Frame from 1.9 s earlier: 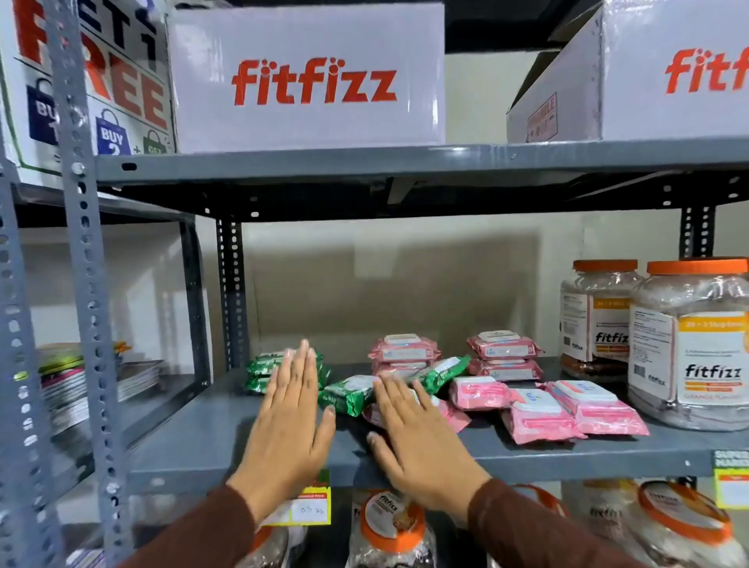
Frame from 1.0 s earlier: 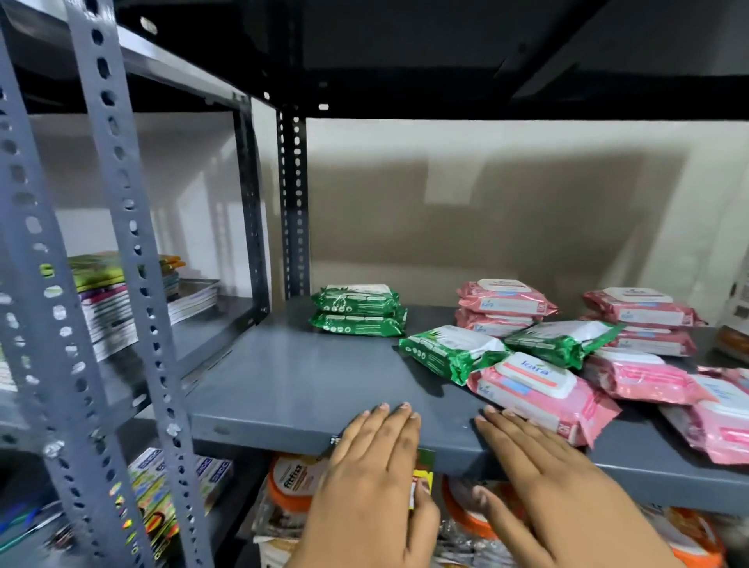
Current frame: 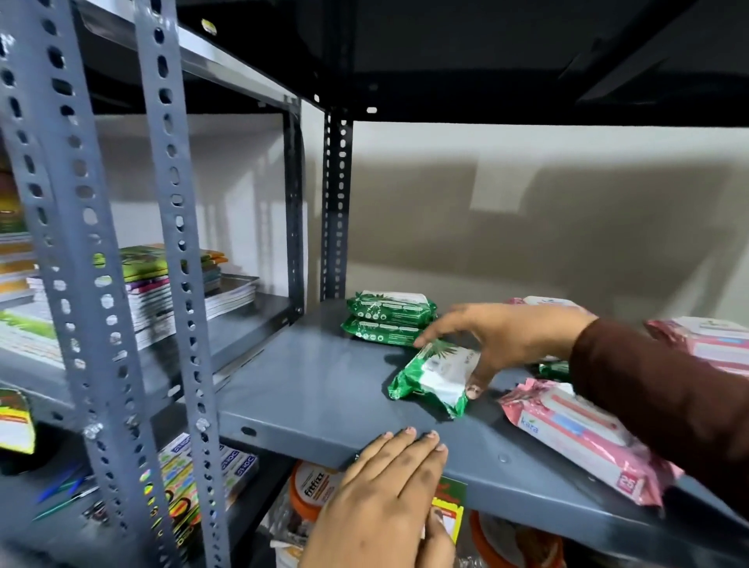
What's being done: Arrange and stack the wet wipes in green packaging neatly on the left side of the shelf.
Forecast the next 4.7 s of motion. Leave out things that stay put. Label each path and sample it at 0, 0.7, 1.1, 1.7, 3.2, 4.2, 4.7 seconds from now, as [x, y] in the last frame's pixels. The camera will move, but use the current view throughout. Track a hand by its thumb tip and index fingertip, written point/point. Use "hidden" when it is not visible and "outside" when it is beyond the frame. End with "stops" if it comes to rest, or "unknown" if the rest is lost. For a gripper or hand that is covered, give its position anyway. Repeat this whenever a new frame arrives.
green wet wipes pack: [435, 377] [372, 370] [374, 368] [374, 371] [378, 377] stops
green wet wipes pack: [552, 370] [552, 370] [552, 370] [552, 370] [552, 370] [495, 312] [392, 343]
left hand: [431, 532]/[455, 469] [439, 533]/[457, 473] [359, 429]/[355, 367] [354, 464]/[348, 399] [532, 511]/[495, 493] [472, 506]/[469, 414] [396, 483]/[410, 407]
right hand: [471, 399]/[416, 348] [342, 376]/[381, 346] [438, 349]/[413, 344] [421, 385]/[356, 344] [667, 351]/[623, 342] [517, 298]/[507, 291] [411, 337]/[419, 349]

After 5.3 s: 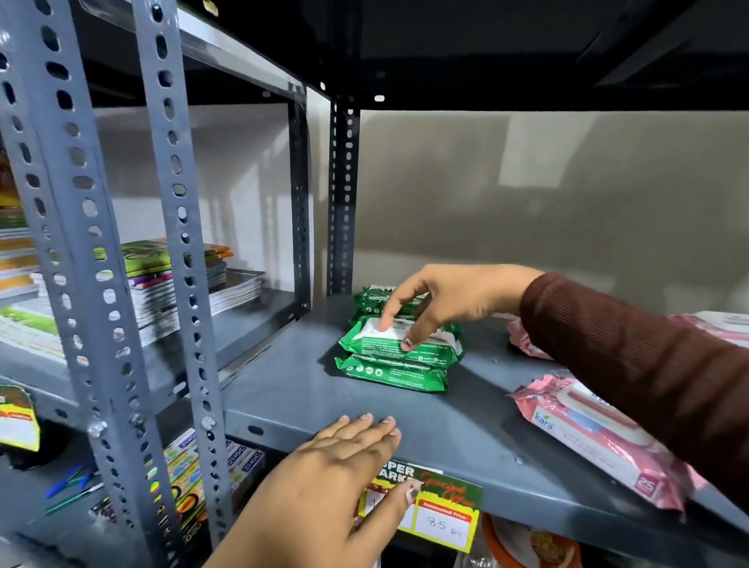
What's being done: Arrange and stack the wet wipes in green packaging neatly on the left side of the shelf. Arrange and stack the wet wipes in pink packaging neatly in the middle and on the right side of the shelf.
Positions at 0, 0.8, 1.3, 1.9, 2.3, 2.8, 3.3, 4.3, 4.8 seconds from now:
green wet wipes pack: [403, 342] [405, 345] [400, 339] [387, 346] [395, 344] stops
pink wet wipes pack: [606, 440] [606, 440] [606, 440] [606, 440] [606, 440] [608, 437] [487, 419] [508, 418] [511, 417]
pink wet wipes pack: outside outside outside outside outside outside [707, 418] [634, 409] [621, 397]
left hand: [415, 473]/[413, 452] [409, 502]/[409, 446] [409, 489]/[408, 438] [407, 498]/[408, 439] [446, 477]/[439, 443] [640, 483]/[592, 396] [516, 430]/[497, 395] [560, 419]/[521, 358] [566, 425]/[523, 369]
right hand: [400, 350]/[378, 331] [404, 368]/[386, 331] [396, 381]/[393, 314] [389, 391]/[379, 317] [557, 370]/[540, 333] [673, 403]/[609, 395] [569, 417]/[528, 390] [656, 425]/[608, 376] [617, 409]/[598, 365]

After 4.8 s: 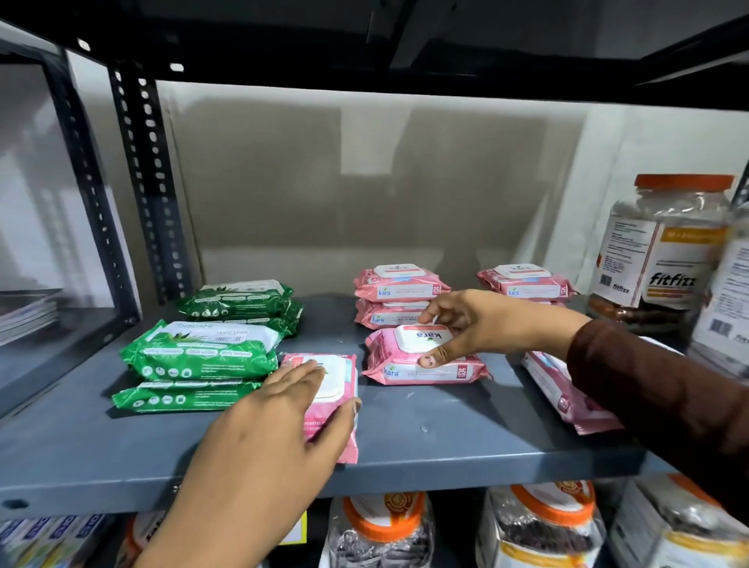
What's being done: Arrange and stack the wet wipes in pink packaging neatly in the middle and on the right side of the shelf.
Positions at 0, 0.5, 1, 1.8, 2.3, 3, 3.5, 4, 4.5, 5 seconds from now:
pink wet wipes pack: [321, 402] [319, 396] [319, 396] [319, 396] [319, 396] [314, 404] [405, 311] [430, 330] [439, 334] [432, 327]
pink wet wipes pack: [424, 355] [438, 354] [450, 369] [440, 360] [437, 372] stops
left hand: [364, 397]/[336, 350] [395, 301]/[417, 355] [368, 313]/[392, 364] [374, 266]/[453, 346] [331, 276]/[351, 317] [311, 447]/[289, 440] [337, 309]/[346, 290] [353, 336]/[374, 311] [426, 373]/[425, 319] [384, 328]/[389, 310]
right hand: [423, 366]/[418, 328] [463, 290]/[446, 310] [477, 240]/[455, 293] [503, 277]/[456, 335] [492, 235]/[445, 292] [317, 353]/[317, 361] [441, 301]/[427, 289] [493, 299]/[487, 293] [447, 348]/[434, 309] [454, 303]/[444, 292]

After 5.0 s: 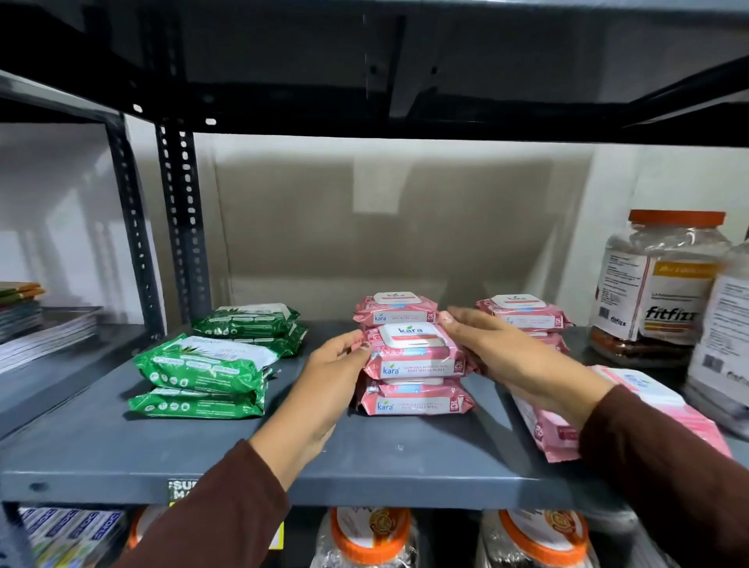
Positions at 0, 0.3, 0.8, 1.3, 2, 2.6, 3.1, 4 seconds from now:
pink wet wipes pack: [552, 425] [552, 425] [552, 425] [552, 425] [552, 425] [564, 436] [506, 448] [492, 440]
pink wet wipes pack: [658, 404] [658, 404] [658, 404] [658, 404] [658, 404] [727, 424] [628, 390] [601, 381]
left hand: [368, 349]/[375, 334] [335, 319]/[322, 293] [156, 348]/[165, 347] [153, 351]/[169, 363] [451, 370]/[453, 377] [604, 413]/[568, 401] [541, 459]/[562, 423] [567, 309]/[578, 326]
right hand: [432, 328]/[427, 318] [455, 282]/[444, 277] [217, 370]/[254, 339] [221, 381]/[256, 344] [647, 413]/[611, 382] [676, 417]/[614, 384] [576, 376]/[575, 364] [596, 390]/[583, 367]

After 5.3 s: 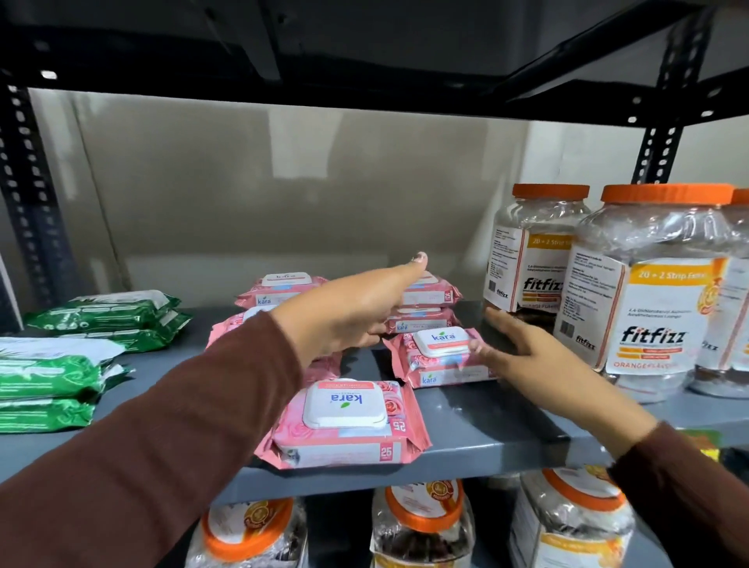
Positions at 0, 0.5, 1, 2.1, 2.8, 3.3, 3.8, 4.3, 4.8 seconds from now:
pink wet wipes pack: [243, 328] [243, 328] [243, 328] [243, 328] [243, 328] [243, 328] [243, 328] [274, 333] [274, 336]
pink wet wipes pack: [314, 368] [314, 368] [314, 368] [314, 368] [314, 368] [314, 368] [314, 368] [314, 368] [277, 385]
pink wet wipes pack: [345, 422] [347, 420] [398, 372] [440, 326] [441, 324] [446, 323] stops
left hand: [426, 255]/[424, 297] [267, 391]/[270, 421] [327, 359]/[335, 381] [436, 230]/[407, 296] [411, 242]/[413, 285] [399, 282]/[433, 303] [405, 271]/[430, 292] [245, 318]/[253, 332] [245, 327]/[231, 312]
right hand: [465, 344]/[477, 306] [433, 427]/[407, 380] [500, 373]/[445, 339] [443, 346]/[457, 313] [472, 339]/[468, 313] [494, 312]/[478, 306] [521, 285]/[525, 268] [341, 293]/[298, 311] [323, 304]/[275, 319]

